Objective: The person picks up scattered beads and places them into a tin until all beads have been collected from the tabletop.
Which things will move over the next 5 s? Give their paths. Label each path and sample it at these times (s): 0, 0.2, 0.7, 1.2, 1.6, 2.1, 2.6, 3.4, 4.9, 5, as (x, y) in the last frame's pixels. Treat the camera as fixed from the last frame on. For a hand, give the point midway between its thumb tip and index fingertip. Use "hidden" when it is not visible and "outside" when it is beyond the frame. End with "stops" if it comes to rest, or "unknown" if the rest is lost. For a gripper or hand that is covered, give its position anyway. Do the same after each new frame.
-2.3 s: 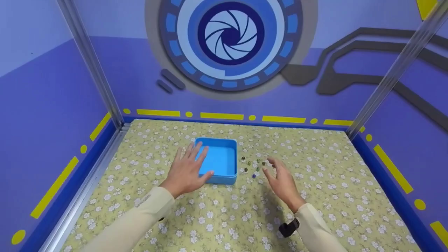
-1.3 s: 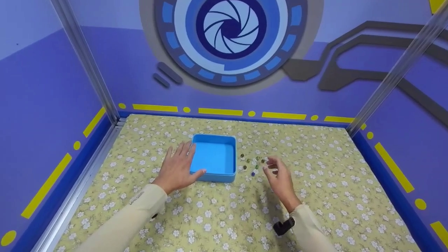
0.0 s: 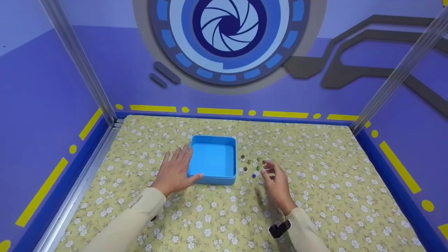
right hand: (264, 168) (264, 168) (263, 170) (261, 171) (261, 173) (259, 174) (258, 175) (257, 176) stops

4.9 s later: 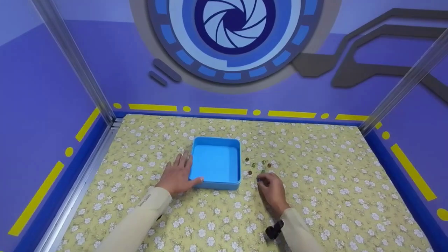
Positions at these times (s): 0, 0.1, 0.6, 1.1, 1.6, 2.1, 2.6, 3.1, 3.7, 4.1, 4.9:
blue glass bead: (259, 180) (259, 180) (259, 180) (261, 180) (258, 179) (257, 172) (251, 169) (251, 169) (244, 168) (240, 167) (237, 165)
right hand: (259, 182) (259, 181) (260, 182) (262, 182) (259, 180) (258, 174) (253, 170) (252, 171) (246, 169) (242, 168) (238, 166)

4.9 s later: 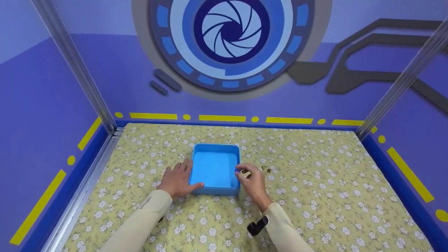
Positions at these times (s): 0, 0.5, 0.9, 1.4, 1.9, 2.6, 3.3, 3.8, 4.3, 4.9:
blue glass bead: (237, 170) (233, 168) (233, 167) (230, 167) (227, 168) (223, 167) (219, 166) (218, 165) (216, 165) (207, 180)
right hand: (237, 172) (235, 169) (233, 169) (232, 169) (228, 170) (225, 169) (221, 168) (219, 168) stops

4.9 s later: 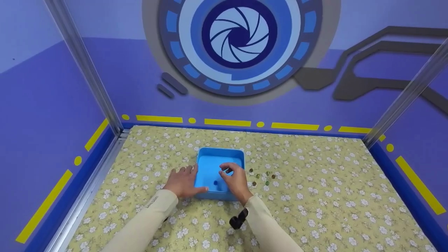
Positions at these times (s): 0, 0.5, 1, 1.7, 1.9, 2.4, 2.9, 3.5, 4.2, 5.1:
right hand: (222, 171) (224, 170) (228, 169) (237, 166) (242, 167) (247, 168) (251, 168) (255, 173) (258, 178) (257, 185)

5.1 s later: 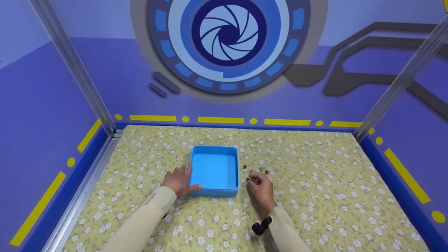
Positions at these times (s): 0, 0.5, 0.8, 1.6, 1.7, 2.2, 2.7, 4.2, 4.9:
dark brown glass bead: (248, 180) (247, 180) (247, 180) (248, 180) (247, 180) (247, 180) (247, 180) (244, 174) (241, 171)
right hand: (251, 181) (250, 183) (250, 183) (251, 184) (251, 184) (250, 184) (250, 182) (246, 176) (243, 172)

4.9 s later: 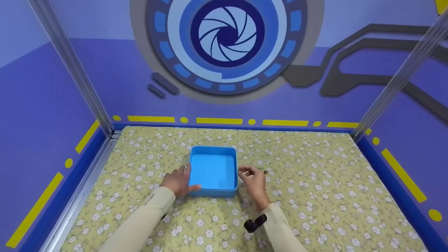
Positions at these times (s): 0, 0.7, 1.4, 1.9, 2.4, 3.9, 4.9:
dark brown glass bead: (239, 171) (237, 170) (234, 169) (231, 168) (228, 168) (222, 170) (212, 181)
right hand: (241, 172) (240, 171) (237, 170) (234, 170) (230, 170) (224, 172) (225, 170)

